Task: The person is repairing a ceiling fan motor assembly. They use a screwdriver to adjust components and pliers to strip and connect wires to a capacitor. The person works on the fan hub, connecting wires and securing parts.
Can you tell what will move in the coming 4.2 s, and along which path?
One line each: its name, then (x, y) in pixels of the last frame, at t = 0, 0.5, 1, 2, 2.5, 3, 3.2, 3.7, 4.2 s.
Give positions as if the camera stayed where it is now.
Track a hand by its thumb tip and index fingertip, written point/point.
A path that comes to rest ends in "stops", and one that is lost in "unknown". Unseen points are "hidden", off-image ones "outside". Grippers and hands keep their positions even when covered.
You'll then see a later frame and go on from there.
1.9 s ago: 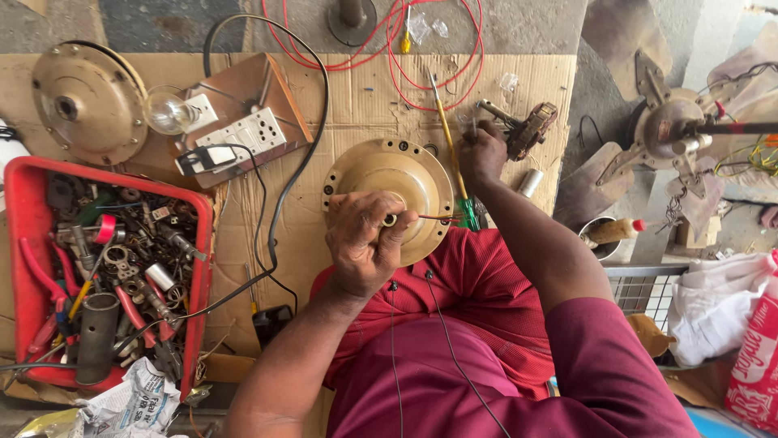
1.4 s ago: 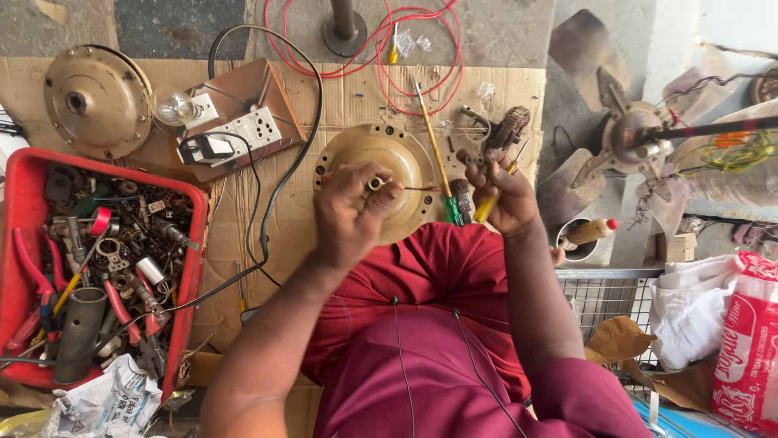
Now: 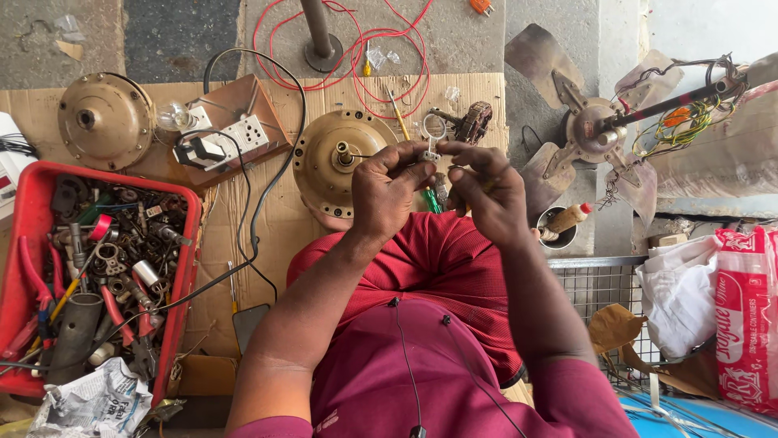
yellow-handled screwdriver: (484, 185) (480, 173) (476, 161) (407, 180) (407, 162) (409, 155) (408, 154) (414, 148) (401, 163)
small plastic capacitor clamp: (432, 146) (423, 147) (420, 154) (375, 188) (377, 163) (373, 158) stops
left hand: (428, 166)/(426, 147) (419, 167)/(418, 146) (421, 169)/(425, 155) (355, 150)/(355, 128) (366, 147)/(361, 134) (362, 177)/(360, 140) (363, 170)/(359, 140) (369, 161)/(357, 144) (365, 165)/(355, 150)
right hand: (462, 170)/(460, 162) (450, 159)/(450, 152) (433, 159)/(444, 146) (381, 197)/(381, 187) (379, 174)/(378, 160) (376, 168)/(378, 150) (375, 168)/(377, 150) (381, 163)/(384, 133) (380, 164)/(381, 162)

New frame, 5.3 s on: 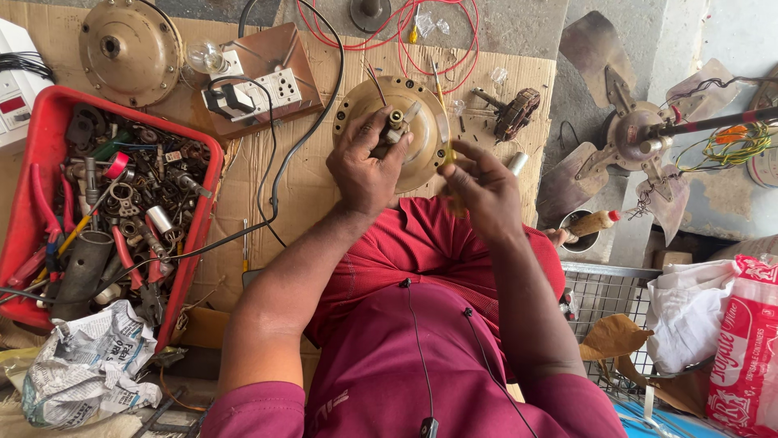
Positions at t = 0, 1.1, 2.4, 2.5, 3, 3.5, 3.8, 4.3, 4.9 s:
yellow-handled screwdriver: (449, 164) (438, 170) (435, 157) (437, 173) (434, 165) (430, 161) (430, 164) (429, 161) (426, 158)
right hand: (450, 170)/(452, 148) (450, 160)/(433, 170) (442, 163)/(441, 159) (443, 161)/(430, 173) (434, 168)/(437, 147) (439, 165)/(436, 157) (442, 160)/(431, 173) (439, 166)/(437, 162) (437, 169)/(435, 169)

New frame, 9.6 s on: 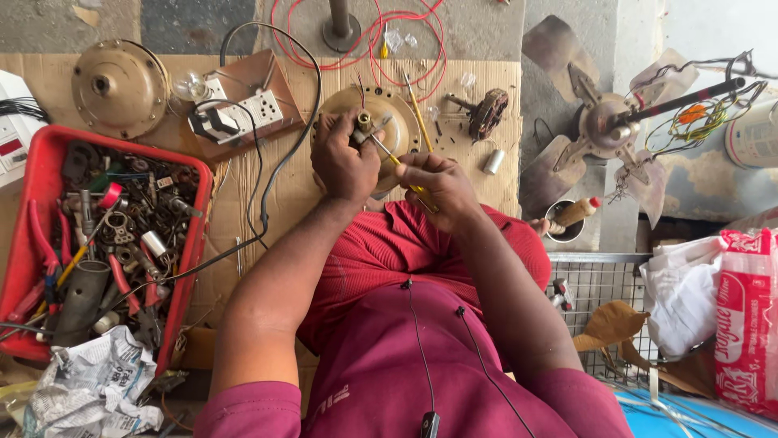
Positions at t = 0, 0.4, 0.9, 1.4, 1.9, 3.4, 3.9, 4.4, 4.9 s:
yellow-handled screwdriver: (400, 167) (401, 167) (460, 200) (493, 206) (537, 197) hidden hidden hidden (420, 123)
silver cylindrical capacitor: (495, 162) (495, 162) (495, 162) (495, 162) (495, 162) (591, 120) (469, 164) (363, 122) (357, 134)
left hand: (378, 131)/(361, 108) (378, 134)/(360, 114) (354, 139)/(362, 105) (349, 119)/(356, 101) (339, 132)/(343, 122) (337, 128)/(340, 127) (453, 155)/(453, 177) (342, 156)/(357, 159) (339, 154)/(353, 155)
right hand: (403, 163)/(401, 159) (408, 160)/(403, 162) (463, 189)/(454, 189) (498, 197)/(492, 192) (532, 177)/(538, 172) (583, 135)/(593, 105) (461, 184)/(455, 155) (471, 157)/(479, 143) (386, 140)/(383, 122)

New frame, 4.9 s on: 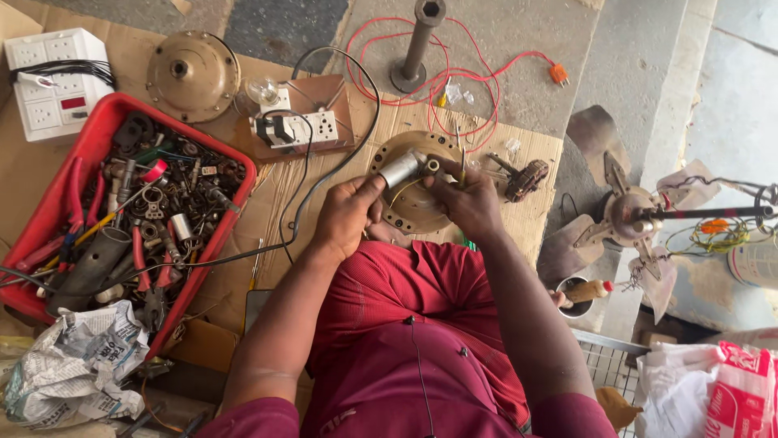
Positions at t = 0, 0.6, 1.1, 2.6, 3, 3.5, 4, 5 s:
yellow-handled screwdriver: (462, 174) (466, 175) (468, 177) (464, 227) (466, 228) (486, 235) (478, 258) (451, 231)
silver cylindrical capacitor: (400, 169) (421, 150) (416, 154) stops
red-handled combination pliers: (152, 271) (152, 271) (152, 271) (152, 271) (152, 271) (152, 271) (152, 271) (130, 285)
left hand: (379, 183)/(391, 187) (400, 163)/(405, 176) (400, 188)/(406, 183) (396, 197)/(398, 187) (404, 215)/(413, 206) (415, 216)/(428, 201) (317, 263)/(315, 256) (123, 295)/(117, 301)
right hand: (427, 182)/(427, 164) (428, 178)/(435, 165) (432, 180)/(439, 163) (432, 224)/(430, 222) (436, 225)/(434, 223) (461, 235)/(461, 232) (476, 242)/(476, 232) (472, 223)/(469, 215)

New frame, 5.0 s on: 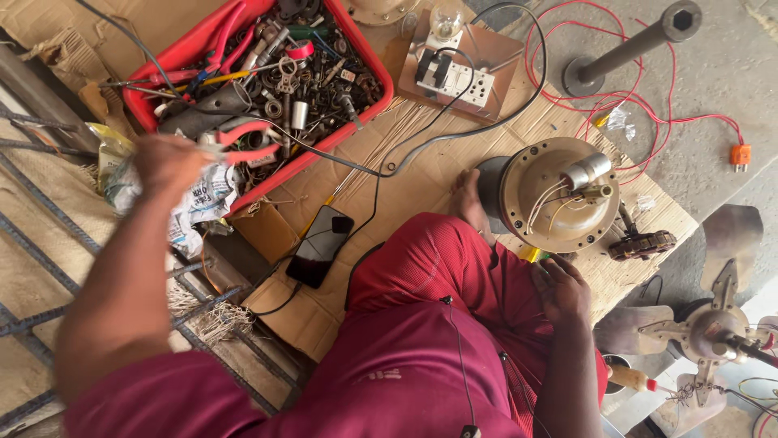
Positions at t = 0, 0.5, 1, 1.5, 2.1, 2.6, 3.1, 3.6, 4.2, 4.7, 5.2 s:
red-handled combination pliers: (229, 145) (339, 170) (588, 334) (599, 313) (591, 329) (578, 334) (570, 332) (592, 326) (591, 318) (586, 316) (582, 314)
left hand: (212, 149)/(205, 151) (275, 162)/(274, 127) (559, 270)/(562, 246) (544, 205)/(557, 198) (541, 198)/(548, 203) (500, 211)/(505, 209) (508, 192)/(510, 187) (510, 201)/(516, 192) (499, 194)/(518, 191) (511, 212)/(524, 205) (520, 209)/(526, 200)
right hand: (550, 254)/(548, 244) (557, 302)/(563, 268) (523, 368)/(507, 333) (546, 342)/(567, 307) (545, 360)/(555, 334) (522, 352)/(522, 343) (514, 353)/(512, 339) (524, 351)/(532, 343) stops

